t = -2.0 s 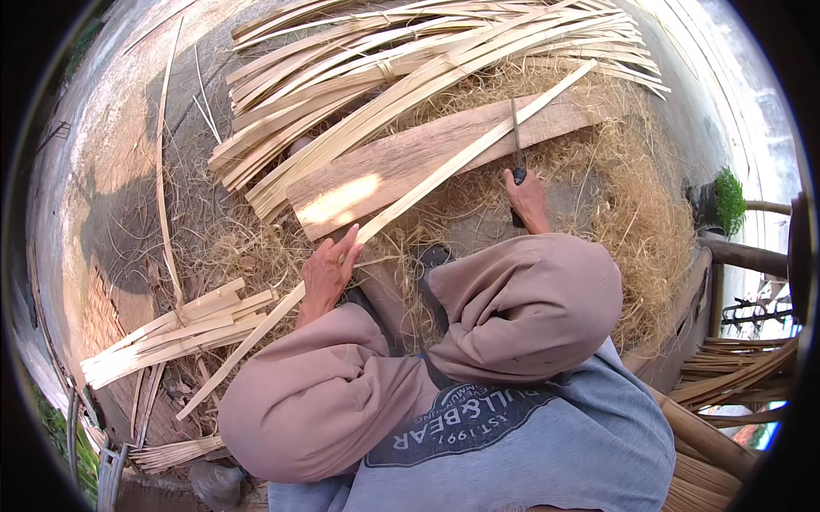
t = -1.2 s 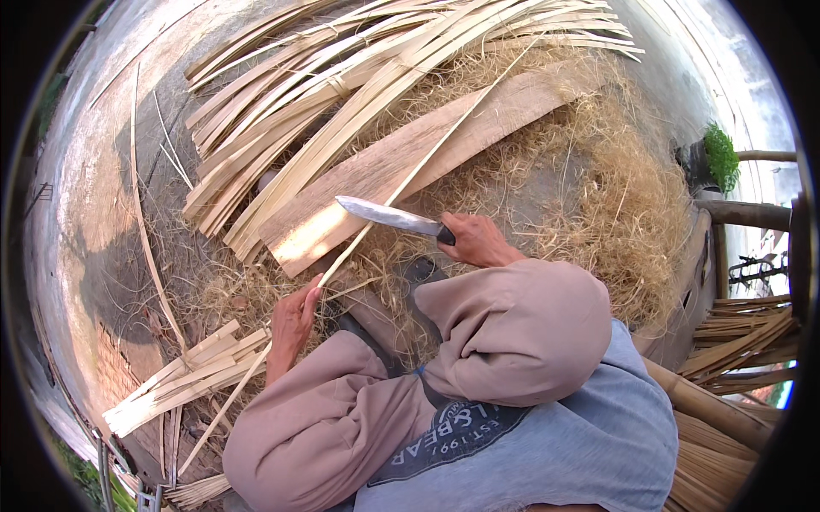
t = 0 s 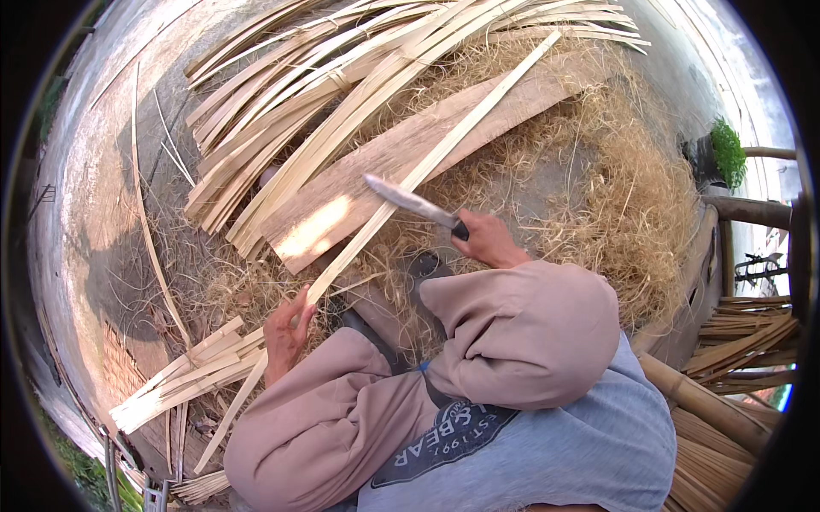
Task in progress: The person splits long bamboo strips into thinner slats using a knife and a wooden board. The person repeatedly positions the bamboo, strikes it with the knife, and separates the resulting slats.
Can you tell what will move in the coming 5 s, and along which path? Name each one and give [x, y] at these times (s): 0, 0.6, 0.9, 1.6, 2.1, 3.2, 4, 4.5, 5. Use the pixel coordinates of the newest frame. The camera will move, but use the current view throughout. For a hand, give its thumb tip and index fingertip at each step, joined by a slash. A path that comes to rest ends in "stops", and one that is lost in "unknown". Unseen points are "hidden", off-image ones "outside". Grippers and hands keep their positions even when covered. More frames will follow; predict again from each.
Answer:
knife with black handle: [423, 207] [406, 195] [492, 125] [494, 124] [389, 243] [408, 228] [494, 142] [436, 194] [431, 190]
long pale bamboo strip: [368, 232] [358, 231] [367, 224] [346, 244] [366, 226] [369, 226] [356, 252] [355, 251] [348, 253]
left hand: [312, 308]/[304, 288] [338, 266]/[327, 278] [340, 265]/[329, 276] [329, 285]/[326, 297] [343, 270]/[332, 286] [346, 268]/[339, 255] [294, 329]/[276, 302] [357, 251]/[352, 240] [342, 267]/[339, 256]
right hand: [455, 228]/[468, 219] [444, 224]/[457, 215] [504, 162]/[516, 164] [515, 151]/[528, 151] [432, 246]/[445, 233] [453, 233]/[464, 223] [492, 170]/[503, 173] [457, 237]/[470, 223] [471, 206]/[486, 199]

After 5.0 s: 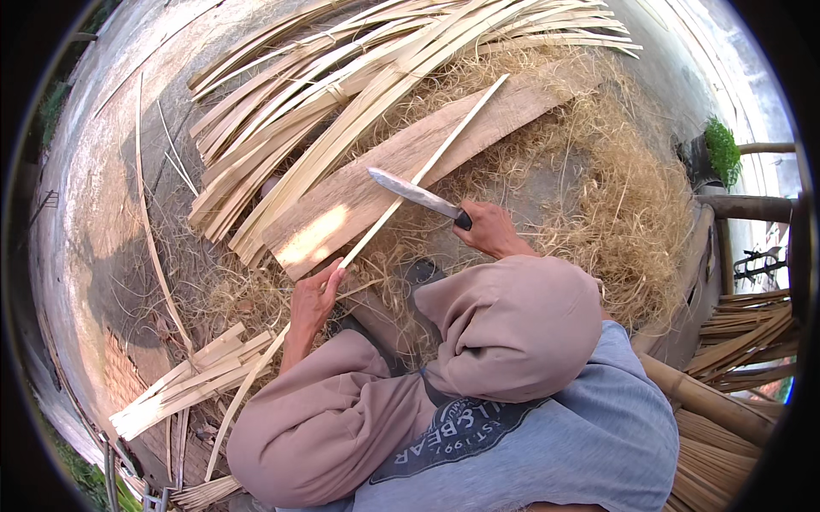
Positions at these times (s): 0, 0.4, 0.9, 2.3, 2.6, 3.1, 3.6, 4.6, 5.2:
knife with black handle: [425, 198] [499, 138] [545, 125] [428, 207] [539, 125] [538, 119] [472, 143] [384, 244] [483, 142]
long pale bamboo strip: [346, 261] [340, 282] [335, 275] [334, 279] [331, 281] [334, 289] [340, 284] [345, 274] [338, 276]
left hand: [340, 274]/[337, 264] [319, 304]/[320, 297] [316, 294]/[318, 290] [315, 305]/[309, 313] [312, 310]/[304, 318] [309, 327]/[300, 318] [311, 324]/[301, 307] [350, 275]/[343, 295] [332, 287]/[325, 299]
right hand: [465, 213]/[479, 206] [503, 164]/[514, 170] [528, 151]/[539, 156] [472, 216]/[485, 211] [530, 149]/[541, 152] [534, 152]/[545, 156] [499, 176]/[510, 170] [426, 254]/[439, 244] [482, 179]/[496, 178]

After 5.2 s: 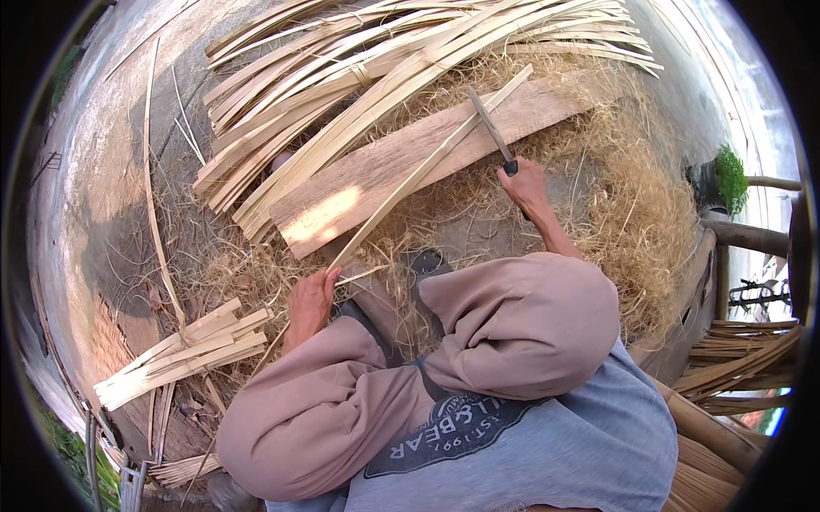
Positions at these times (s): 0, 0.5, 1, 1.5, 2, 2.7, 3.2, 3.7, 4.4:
knife with black handle: [498, 141] [537, 125] [531, 146] stops
long pale bamboo strip: [341, 260] [288, 274] [190, 345] [196, 327] [189, 337] [197, 339] [206, 338] [197, 344] [178, 361]
left hand: [333, 271]/[325, 283] [252, 331]/[246, 331] [161, 351]/[156, 336] [245, 316]/[251, 303] [233, 296]/[229, 279] [263, 294]/[268, 276] [210, 328]/[215, 321] [210, 330]/[222, 333] [255, 282]/[266, 297]
right hand: [494, 177]/[507, 177] [533, 137]/[548, 144] [390, 195]/[417, 181] [329, 241]/[362, 224] [330, 244]/[358, 227] [333, 254]/[358, 244] [330, 228]/[347, 230] [334, 283]/[344, 279] [339, 285]/[348, 280]

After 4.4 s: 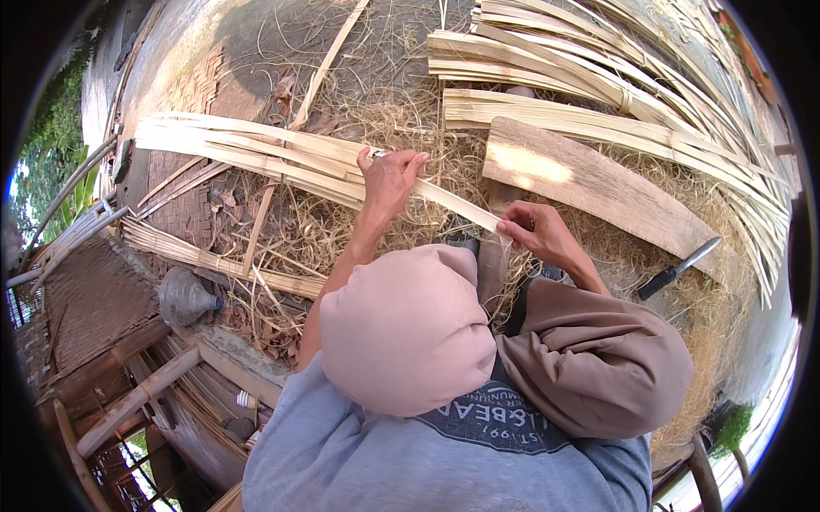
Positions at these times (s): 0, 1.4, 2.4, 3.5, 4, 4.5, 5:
knife with black handle: [679, 268] [679, 268] [679, 268] [698, 295] [666, 244] [676, 261] [610, 232]
long pale bamboo strip: [327, 150] [323, 154] [276, 151] [290, 146] stops
long pale bamboo strip: hidden hidden hidden [684, 186] [659, 227] [662, 223] [641, 218]
left hand: [424, 156]/[414, 176] [413, 197]/[427, 202] [313, 170]/[311, 183] [524, 170]/[507, 160] [508, 217]/[483, 222] [502, 208]/[475, 217] [460, 205]/[436, 213]
right hand: [500, 226]/[504, 228] [495, 232]/[502, 237] [526, 202]/[527, 214] [678, 284]/[673, 288] [650, 247]/[641, 264] [659, 261]/[648, 284] [625, 252]/[627, 270]

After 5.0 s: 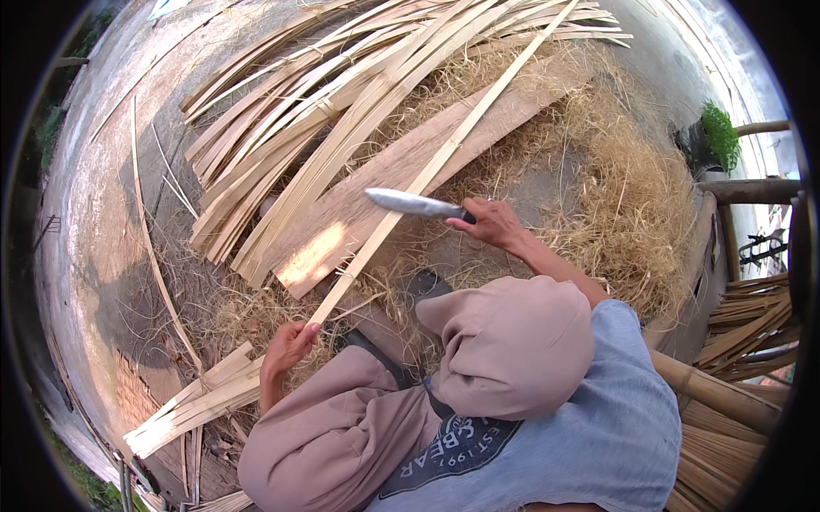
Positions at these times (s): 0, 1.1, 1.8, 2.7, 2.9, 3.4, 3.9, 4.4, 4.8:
knife with black handle: [425, 206] [439, 164] [535, 93] [469, 142] [545, 109] [414, 191] [487, 136] [497, 140] [454, 150]
long pale bamboo strip: [439, 160] [431, 155] [410, 190] [416, 179] [413, 185] [425, 155] [420, 169] [428, 159] [417, 174]
left hand: [315, 324]/[311, 344] [320, 322]/[315, 333] [278, 396]/[273, 390] [285, 358]/[286, 352] [266, 375]/[266, 364] [314, 313]/[311, 322] [300, 342]/[305, 355] [310, 320]/[313, 351] [281, 365]/[285, 393]
right hand: [458, 198]/[480, 202] [460, 189]/[486, 199] [528, 105]/[545, 130] [479, 164]/[501, 182] [534, 115]/[548, 142] [435, 210]/[460, 217] [490, 145]/[506, 169] [487, 162]/[503, 183] [471, 169]/[493, 186]

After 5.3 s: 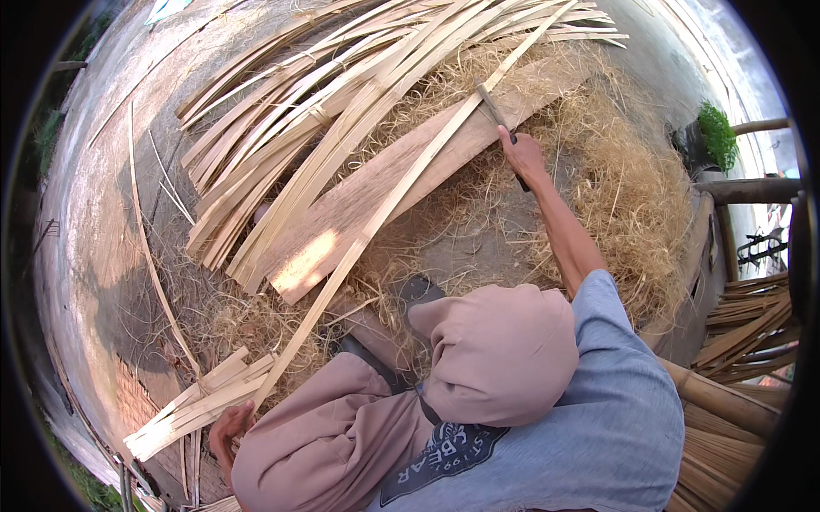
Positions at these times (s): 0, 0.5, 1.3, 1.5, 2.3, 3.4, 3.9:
knife with black handle: [501, 125] [515, 108] [359, 285] [415, 198] [421, 186] [487, 157] [362, 277]
long pale bamboo strip: [397, 193] [395, 193] [423, 162] [422, 160] [424, 164] [410, 157] [425, 147]
left hand: [246, 408]/[251, 418] [228, 409]/[242, 425] [322, 307]/[314, 316] [323, 308]/[316, 317] [333, 306]/[325, 288] [321, 284]/[310, 258] [416, 165]/[408, 156]
right hand: [496, 135]/[510, 159] [513, 117]/[528, 141] [388, 285]/[414, 277] [437, 218]/[464, 223] [436, 210]/[459, 224] [482, 168]/[503, 189] [402, 292]/[401, 297]

